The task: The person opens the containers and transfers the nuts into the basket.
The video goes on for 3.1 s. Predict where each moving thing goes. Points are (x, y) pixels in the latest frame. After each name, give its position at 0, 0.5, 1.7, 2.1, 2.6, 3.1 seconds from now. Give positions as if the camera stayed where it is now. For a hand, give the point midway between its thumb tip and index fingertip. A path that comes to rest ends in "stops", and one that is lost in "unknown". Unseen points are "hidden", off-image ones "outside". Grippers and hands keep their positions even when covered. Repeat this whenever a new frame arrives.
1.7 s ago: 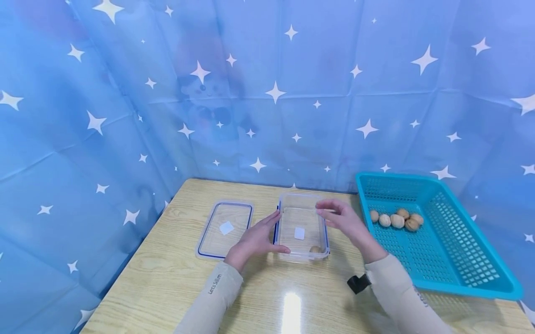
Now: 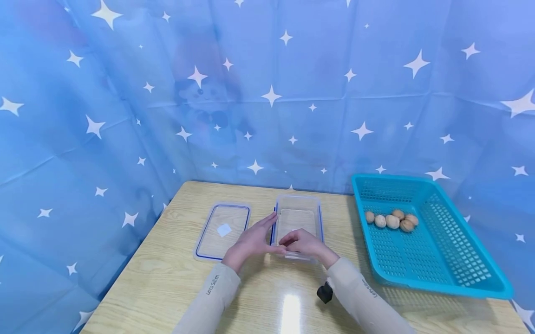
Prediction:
right hand: (288, 247) (289, 244) (371, 180) (356, 185) (336, 188) unknown

